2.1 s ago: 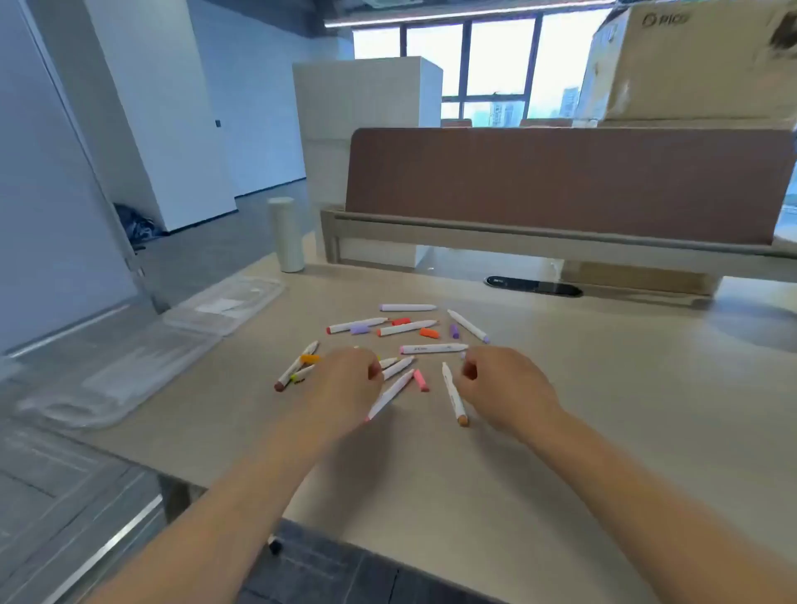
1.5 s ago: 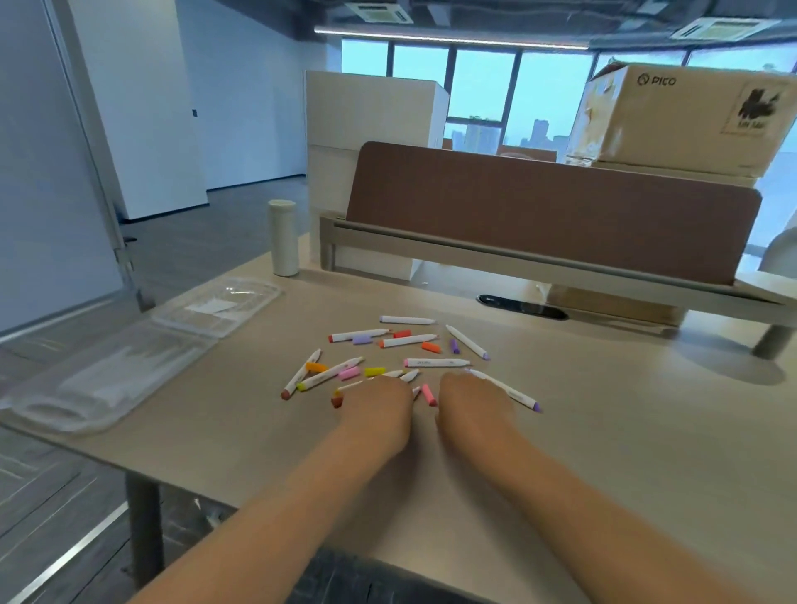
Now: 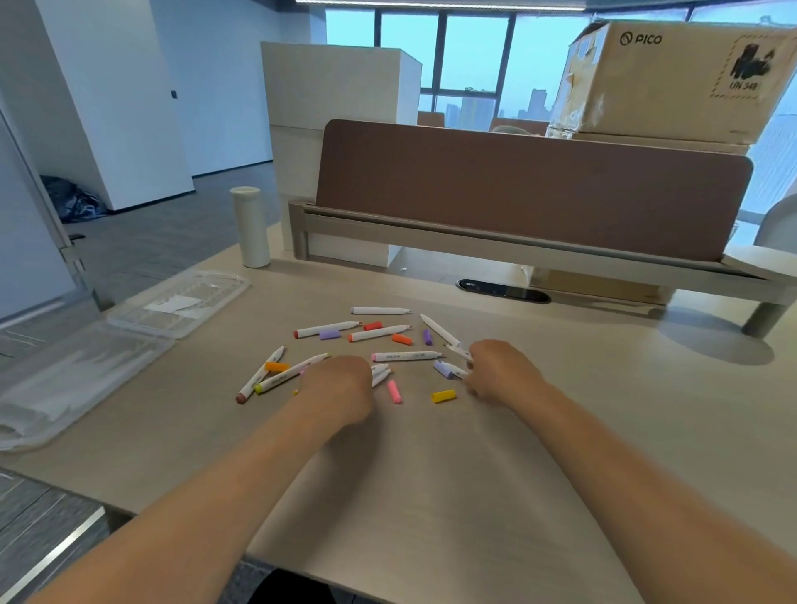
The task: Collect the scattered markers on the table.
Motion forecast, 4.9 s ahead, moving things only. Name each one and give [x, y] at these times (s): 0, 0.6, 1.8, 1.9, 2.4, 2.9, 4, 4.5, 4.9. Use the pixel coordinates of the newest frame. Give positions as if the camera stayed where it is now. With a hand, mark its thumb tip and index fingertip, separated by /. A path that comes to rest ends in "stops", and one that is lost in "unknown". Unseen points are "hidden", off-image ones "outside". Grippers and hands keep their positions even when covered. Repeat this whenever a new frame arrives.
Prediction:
bunch of white markers: [379, 372] [343, 325] [346, 361] [346, 363] [345, 359] [272, 317] [242, 341] [234, 331] [249, 300]
bunch of white markers: [460, 354] [444, 324] [394, 335] [396, 335] [396, 330] [352, 314] [297, 341] [289, 341] [321, 300]
white marker with yellow end: [290, 374] [290, 374] [290, 374] [290, 374] [290, 374] [290, 374] [278, 388] [281, 399] hidden
white marker with pink end: [407, 356] [407, 356] [390, 376] [392, 377] [408, 380] hidden hidden hidden hidden
left hand: [362, 394]/[355, 382] [327, 344]/[331, 336] [313, 377]/[316, 377] [310, 382]/[315, 376] [322, 376]/[319, 372] [255, 341]/[256, 343] [246, 369]/[234, 381] [238, 355]/[232, 355] [252, 326]/[246, 325]
right hand: [476, 378]/[469, 358] [456, 341]/[461, 352] [398, 365]/[406, 359] [404, 363]/[408, 358] [403, 361]/[406, 356] [352, 334]/[359, 343] [307, 374]/[310, 375] [296, 383]/[315, 354] [321, 333]/[331, 334]

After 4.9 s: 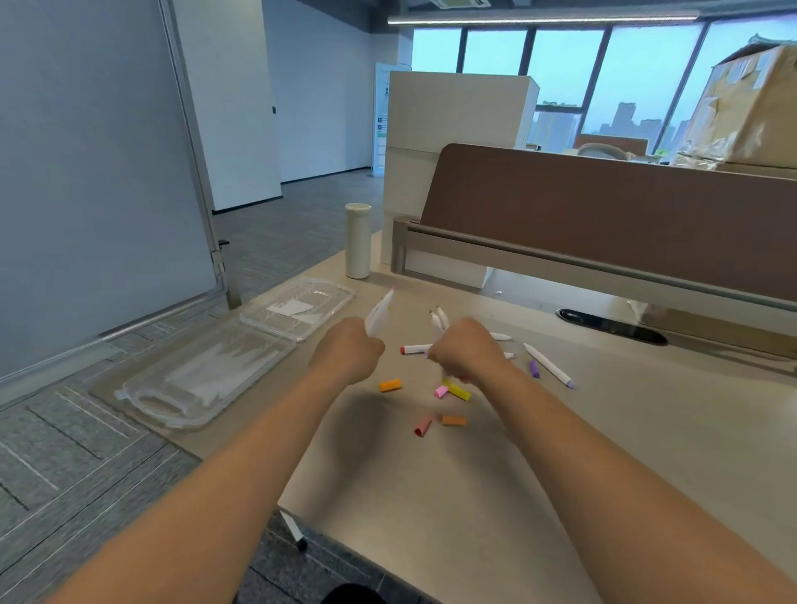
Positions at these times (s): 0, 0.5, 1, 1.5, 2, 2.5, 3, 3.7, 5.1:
bunch of white markers: [376, 316] [428, 325] [430, 343] [422, 331] [435, 315] [484, 318] [492, 333] [550, 320] [721, 473]
bunch of white markers: [441, 323] [483, 327] [471, 337] [463, 351] [494, 328] [541, 329] [535, 348] [610, 336] [763, 501]
white marker with red end: [417, 349] [417, 349] [436, 347] hidden hidden hidden hidden hidden hidden
left hand: [375, 341]/[368, 338] [416, 334]/[415, 333] [416, 349]/[411, 341] [418, 347]/[411, 341] [433, 335]/[427, 332] [477, 325]/[474, 321] [464, 339]/[472, 333] [559, 345]/[551, 348] [762, 475]/[738, 481]
right hand: [436, 355]/[446, 357] [478, 361]/[482, 356] [471, 360]/[471, 365] [480, 371]/[480, 366] [504, 363]/[502, 350] [545, 341]/[550, 341] [554, 363]/[548, 346] [614, 360]/[618, 367] outside/[794, 490]

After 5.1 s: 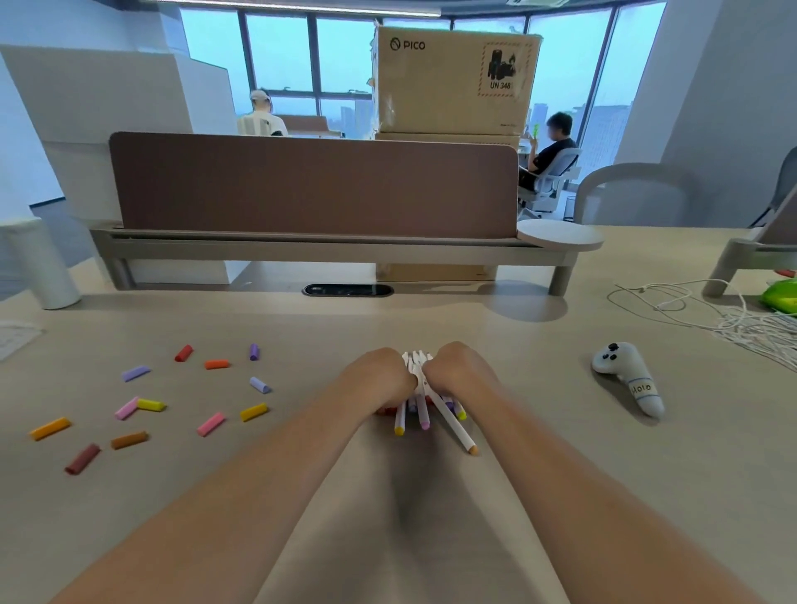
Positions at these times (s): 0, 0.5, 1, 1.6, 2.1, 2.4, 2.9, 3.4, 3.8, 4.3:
bunch of white markers: [408, 389] [386, 390] [397, 384] stops
bunch of white markers: [438, 399] [414, 405] [438, 383] stops
left hand: [405, 382]/[397, 393] [365, 365]/[357, 380] [214, 408]/[212, 400] [199, 416]/[208, 406] [156, 402]/[162, 396] [132, 410]/[161, 392] [147, 390]/[156, 373] [61, 436]/[81, 419] [94, 442]/[81, 442] [73, 426]/[83, 428]
right hand: [440, 371]/[440, 384] [388, 360]/[399, 374] [244, 416]/[237, 405] [255, 391]/[253, 397] [254, 377]/[266, 377] [255, 382]/[261, 364] [211, 384]/[214, 390] [127, 423]/[118, 418] [131, 429]/[126, 435] [144, 415]/[141, 419]

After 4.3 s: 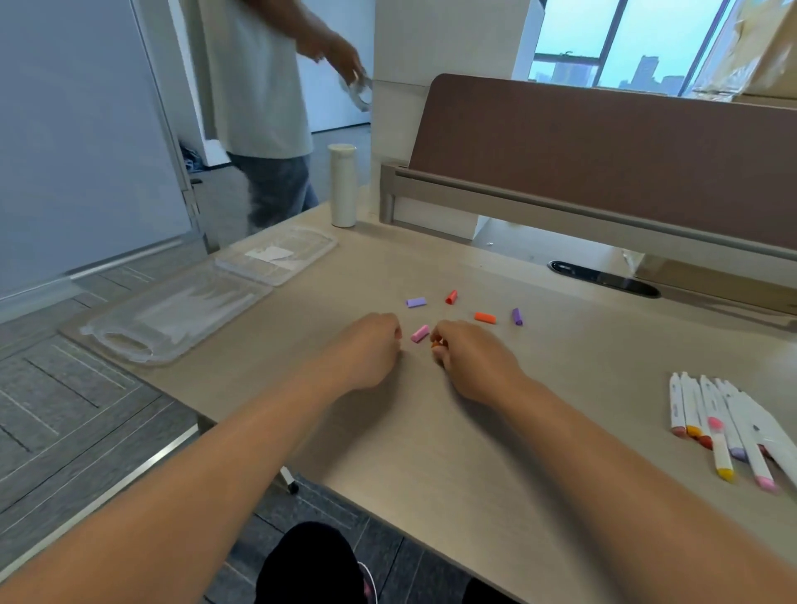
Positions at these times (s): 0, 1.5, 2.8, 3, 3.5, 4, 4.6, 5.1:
red marker cap: [451, 296] [451, 296] [451, 296] [451, 296] [451, 296] [451, 296] [454, 294] [491, 321]
purple marker cap: [517, 316] [517, 316] [517, 316] [517, 317] [516, 319] [503, 310] [487, 301] [486, 302]
left hand: [392, 335]/[393, 338] [392, 316]/[395, 317] [406, 317]/[407, 317] [448, 307]/[443, 311] [493, 311]/[489, 302] [480, 314]/[476, 315] [449, 287]/[444, 289] [458, 302]/[459, 299]
right hand: [439, 345]/[435, 348] [435, 322]/[435, 327] [429, 316]/[445, 305] [478, 306]/[489, 308] [528, 313]/[524, 322] [513, 314]/[512, 309] [489, 303]/[491, 305] [487, 305]/[489, 308]

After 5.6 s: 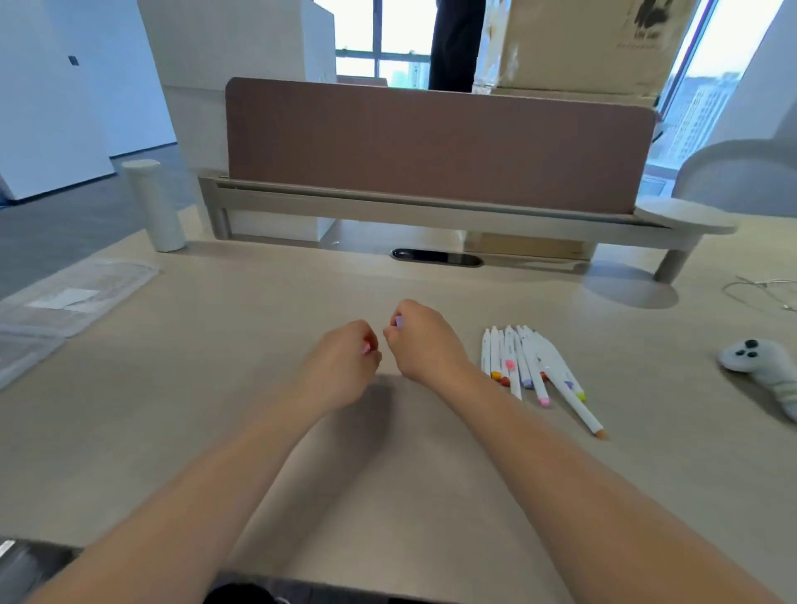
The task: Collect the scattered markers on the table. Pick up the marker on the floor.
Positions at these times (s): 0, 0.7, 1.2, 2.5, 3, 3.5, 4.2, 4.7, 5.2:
left hand: [371, 348]/[372, 350] [536, 433]/[536, 404] [543, 416]/[530, 390] [543, 442]/[533, 402] [528, 447]/[507, 399] [143, 509]/[151, 518] unknown
right hand: [393, 323]/[397, 328] [566, 421]/[566, 422] [562, 420]/[556, 412] [578, 431]/[565, 414] [553, 432]/[549, 412] [200, 525]/[211, 507] outside unknown

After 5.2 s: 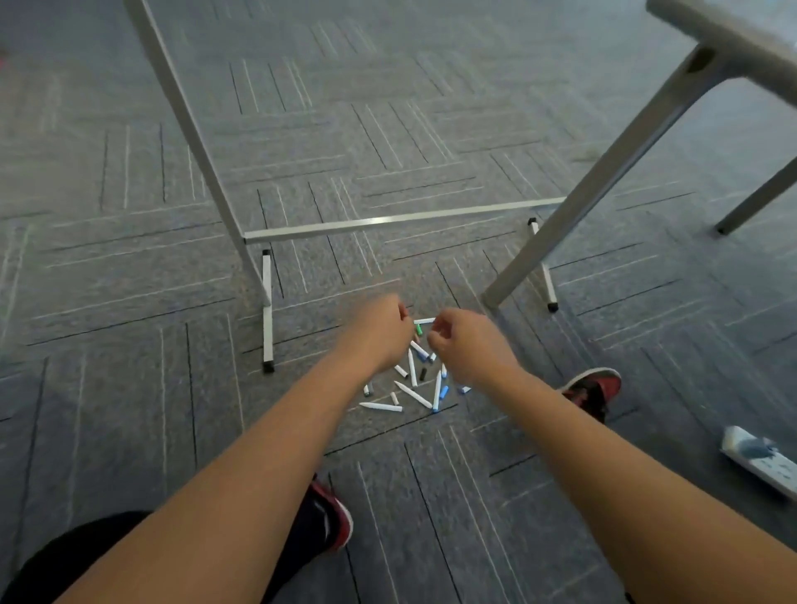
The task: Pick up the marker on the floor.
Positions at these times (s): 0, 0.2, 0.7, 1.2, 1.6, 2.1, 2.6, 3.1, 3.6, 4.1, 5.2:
white marker with gray end: [381, 406] [381, 406] [381, 406] [393, 408] [372, 398] [357, 385] [357, 362] [348, 358] [363, 339] [366, 330] [383, 322]
white marker with green end: [361, 376] [361, 376] [361, 376] [361, 376] [361, 376] [361, 376] [358, 365] [352, 360] [363, 341] [367, 332] [385, 324]
white marker with teal end: hidden hidden [376, 337] [376, 337] [376, 337] [376, 337] [376, 337] [376, 337] [376, 337] [376, 337] [379, 317]
bunch of white markers with dark ends: [413, 395] [413, 395] [413, 395] [413, 395] [401, 393] [412, 365] [412, 359] [404, 353] [389, 353] [383, 354] [403, 340]
white marker with black end: [390, 363] [390, 363] [390, 363] [390, 363] [390, 363] [390, 363] [390, 363] [390, 363] [390, 363] [381, 356] [401, 341]
left hand: [406, 315]/[405, 327] [397, 337]/[392, 350] [378, 405]/[379, 419] [383, 403]/[385, 411] [383, 402]/[383, 407] [367, 385]/[368, 397] [364, 370]/[358, 377] [359, 362]/[354, 370] [362, 344]/[361, 347] [362, 335]/[364, 339] [380, 326]/[375, 327]
right hand: [431, 329]/[433, 334] [431, 348]/[434, 356] [419, 383]/[419, 385] [421, 393]/[418, 391] [418, 395]/[415, 395] [413, 373]/[415, 375] [420, 365]/[419, 366] [407, 353]/[409, 355] [399, 356]/[397, 355] [388, 355]/[390, 354] [418, 338]/[413, 339]

